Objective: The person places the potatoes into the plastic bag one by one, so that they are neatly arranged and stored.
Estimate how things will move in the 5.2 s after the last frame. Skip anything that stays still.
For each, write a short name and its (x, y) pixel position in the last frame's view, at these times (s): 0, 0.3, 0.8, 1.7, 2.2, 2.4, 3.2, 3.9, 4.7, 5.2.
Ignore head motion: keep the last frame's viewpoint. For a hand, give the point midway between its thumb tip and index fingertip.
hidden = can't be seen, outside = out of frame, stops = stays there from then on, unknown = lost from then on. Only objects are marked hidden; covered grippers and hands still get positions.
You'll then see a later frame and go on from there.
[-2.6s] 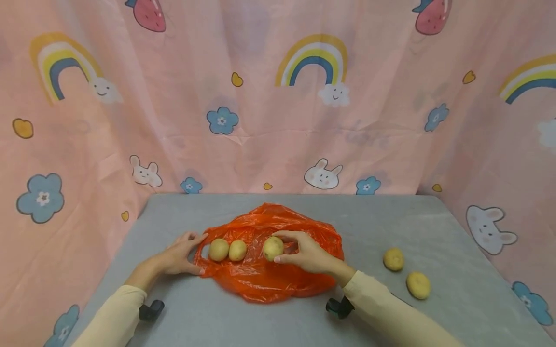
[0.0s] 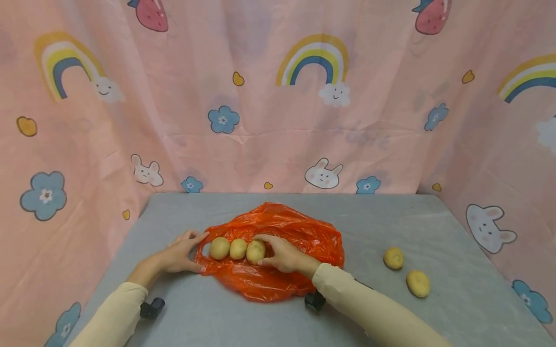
right hand: (263, 249) (262, 248) (263, 248) (270, 242) (278, 238) (282, 237) (310, 233) (334, 231) (363, 229) (380, 228)

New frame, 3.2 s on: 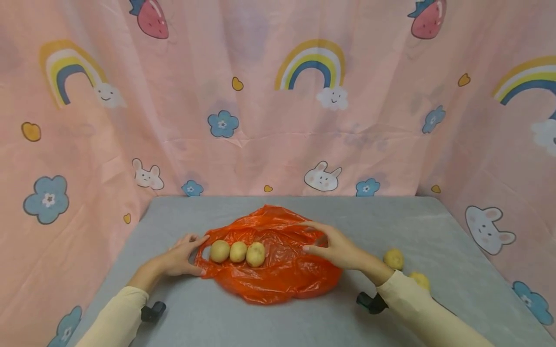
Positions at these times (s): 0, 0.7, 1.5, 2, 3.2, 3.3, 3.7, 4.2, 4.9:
yellow potato: (394, 259) (394, 259) (394, 259) (394, 259) (394, 259) (393, 259) (393, 260) (393, 259) (383, 246)
right hand: (309, 235) (333, 233) (362, 230) (379, 230) (396, 252) (396, 254) (395, 256) (395, 256) (385, 244)

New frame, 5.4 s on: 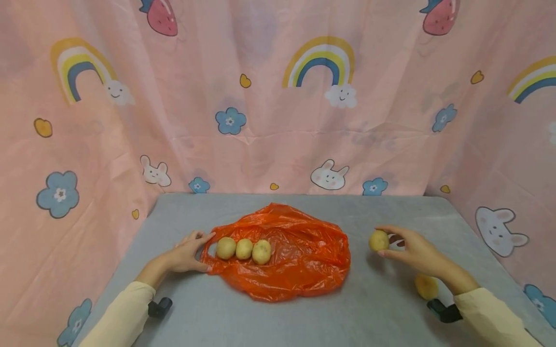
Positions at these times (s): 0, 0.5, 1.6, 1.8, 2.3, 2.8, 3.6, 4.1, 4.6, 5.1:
yellow potato: (379, 242) (363, 242) (308, 255) (296, 257) (287, 255) (283, 256) stops
right hand: (381, 238) (365, 239) (312, 254) (301, 255) (291, 252) (288, 252) stops

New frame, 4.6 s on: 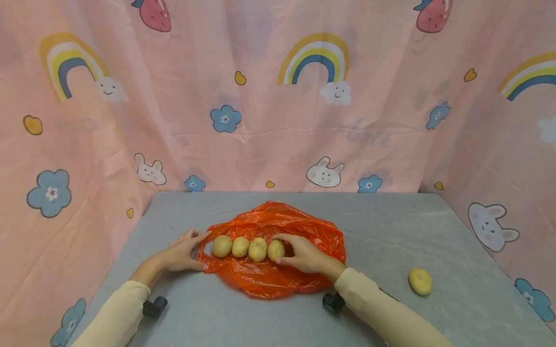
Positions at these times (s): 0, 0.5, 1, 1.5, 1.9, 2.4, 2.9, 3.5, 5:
right hand: (281, 248) (281, 249) (280, 248) (283, 245) (295, 247) (321, 245) (352, 243) (391, 242) (416, 274)

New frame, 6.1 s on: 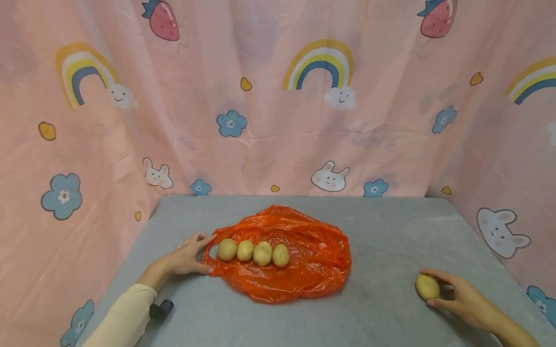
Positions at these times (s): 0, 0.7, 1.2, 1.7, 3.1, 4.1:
yellow potato: (427, 287) (426, 284) (417, 274) (408, 270) (370, 249) (335, 251)
right hand: (428, 285) (426, 279) (418, 272) (410, 266) (372, 248) (339, 249)

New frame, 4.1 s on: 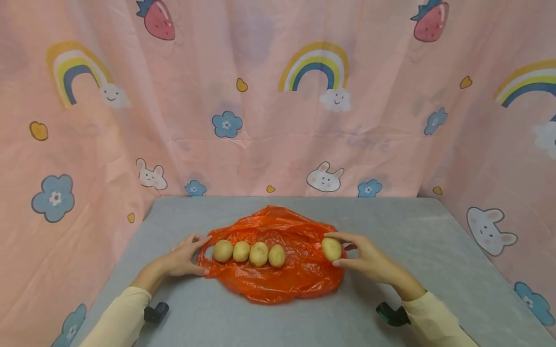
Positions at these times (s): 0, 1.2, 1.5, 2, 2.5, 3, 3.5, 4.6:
yellow potato: (332, 250) (309, 253) (306, 253) (300, 253) (296, 252) stops
right hand: (335, 248) (314, 251) (311, 252) (305, 252) (300, 251) stops

